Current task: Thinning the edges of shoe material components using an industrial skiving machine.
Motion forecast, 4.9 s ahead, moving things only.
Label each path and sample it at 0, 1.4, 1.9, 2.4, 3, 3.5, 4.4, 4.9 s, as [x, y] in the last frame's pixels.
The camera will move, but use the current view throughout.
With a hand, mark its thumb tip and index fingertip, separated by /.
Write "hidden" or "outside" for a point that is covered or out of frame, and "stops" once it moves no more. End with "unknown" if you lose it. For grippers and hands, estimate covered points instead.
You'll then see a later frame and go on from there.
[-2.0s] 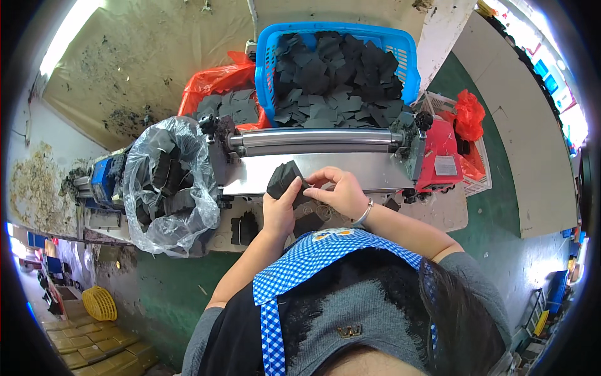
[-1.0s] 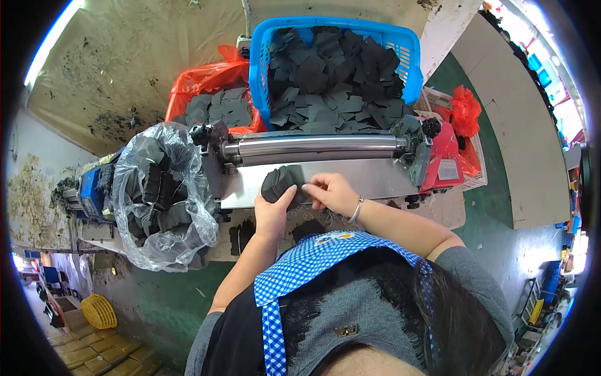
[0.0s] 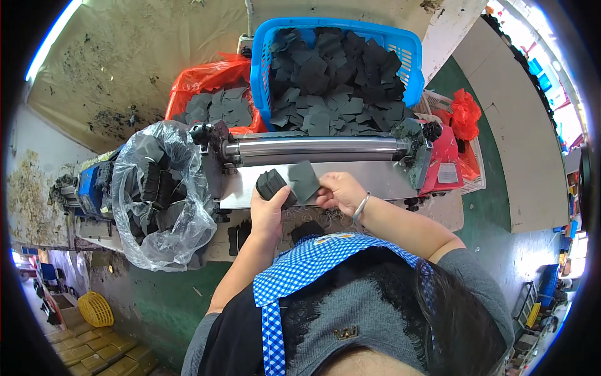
black shoe material piece: [303, 180] [313, 116] [305, 182] [297, 181] [302, 183] [302, 182] [320, 121] hidden
black shoe material piece: hidden hidden hidden hidden hidden hidden [313, 175] [326, 165]
left hand: [288, 187]/[281, 177] [277, 191]/[273, 184] [274, 186]/[271, 175] [288, 186]/[287, 175] [291, 191]/[285, 180] [293, 189]/[290, 179] [288, 185]/[285, 177] [290, 182]/[286, 174]
right hand: [319, 177]/[317, 184] [321, 122]/[329, 114] [315, 165]/[317, 172] [309, 188]/[306, 191] [313, 185]/[315, 192] [311, 184]/[313, 189] [317, 175]/[319, 183] [325, 166]/[327, 174]

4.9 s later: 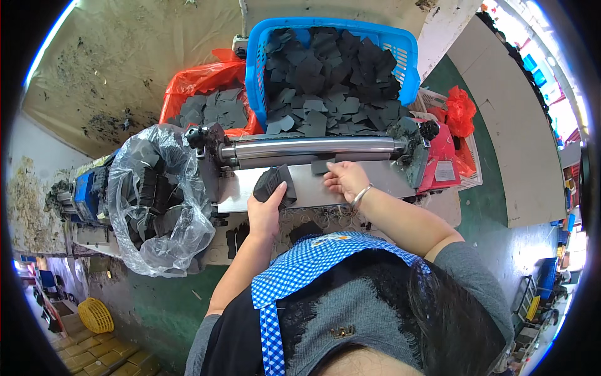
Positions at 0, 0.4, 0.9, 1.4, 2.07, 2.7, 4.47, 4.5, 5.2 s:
black shoe material piece: hidden [293, 177] [295, 178] [316, 176] hidden hidden hidden hidden hidden
black shoe material piece: hidden hidden hidden hidden [297, 179] [312, 175] hidden hidden hidden
right hand: [320, 168]/[322, 176] [304, 189]/[301, 192] [310, 183]/[309, 187] [318, 176]/[319, 185] [308, 186]/[309, 192] [323, 173]/[322, 180] [314, 176]/[316, 182] [310, 180]/[312, 185] [313, 187]/[310, 190]

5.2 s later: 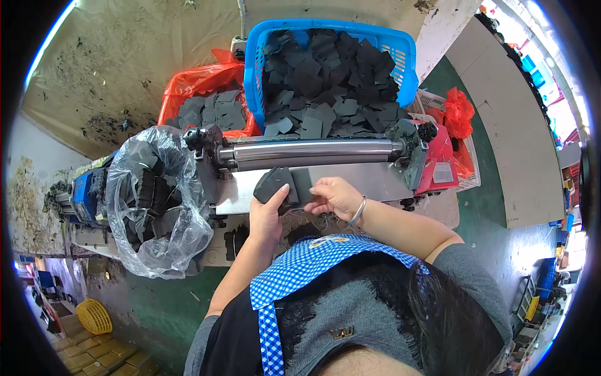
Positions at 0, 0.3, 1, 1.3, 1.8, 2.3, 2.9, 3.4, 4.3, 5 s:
black shoe material piece: [301, 183] [320, 162] hidden hidden hidden hidden hidden hidden hidden hidden
black shoe material piece: hidden hidden hidden hidden hidden [297, 184] [323, 169] hidden hidden hidden
left hand: [289, 187]/[285, 178] [294, 190]/[286, 181] [280, 183]/[283, 179] [287, 189]/[287, 179] [276, 190]/[273, 181] [289, 191]/[282, 181] [284, 190]/[277, 180] [290, 190]/[283, 181] [285, 185]/[282, 179] [279, 196]/[276, 188]
right hand: [313, 188]/[310, 191] [316, 179]/[317, 184] [317, 180]/[318, 186] [309, 186]/[311, 181] [319, 179]/[315, 189] [304, 192]/[302, 198] [324, 170]/[320, 180] [310, 181]/[309, 189] [313, 184]/[312, 189] [319, 182]/[316, 188]

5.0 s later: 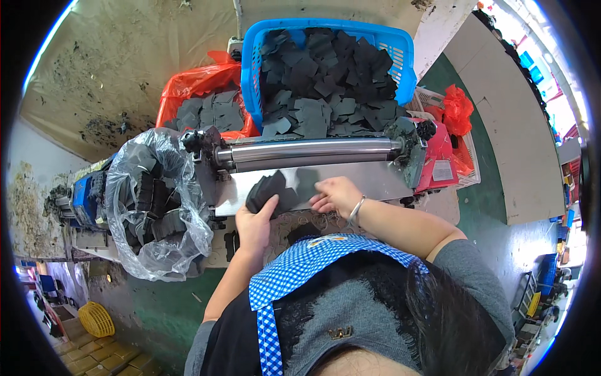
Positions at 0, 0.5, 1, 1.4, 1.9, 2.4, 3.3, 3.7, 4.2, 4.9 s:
stack of black shoe material pieces: [268, 192] [271, 190] [278, 189] [274, 187] [280, 188] [276, 190] [274, 190] [275, 190] [268, 194] [285, 186]
black shoe material piece: hidden hidden hidden hidden hidden hidden hidden [290, 185] [325, 171] hidden
left hand: [277, 197]/[275, 189] [282, 194]/[279, 189] [284, 194]/[284, 194] [285, 191]/[285, 192] [293, 193]/[294, 194] [289, 192]/[288, 192] [288, 189]/[288, 192] [290, 189]/[291, 194] [274, 187]/[275, 189] [288, 192]/[290, 190]
right hand: [317, 182]/[315, 188] [320, 172]/[319, 181] [317, 178]/[314, 184] [313, 182]/[313, 189] [303, 196]/[301, 194] [294, 204]/[292, 201] [307, 186]/[306, 192] [299, 194]/[298, 199] [321, 175]/[321, 184] [299, 201]/[296, 192]

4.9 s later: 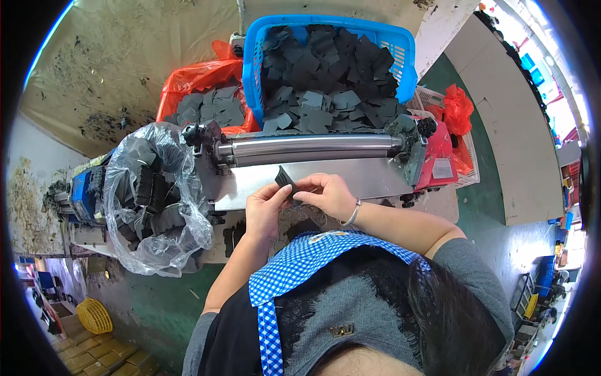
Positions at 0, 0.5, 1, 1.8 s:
left hand: [289, 187]/[290, 185] [283, 189]/[279, 195] [292, 188]/[290, 193] [281, 184]/[281, 188]
right hand: [299, 196]/[296, 187] [314, 174]/[310, 179] [302, 188]/[301, 189] [311, 179]/[309, 183]

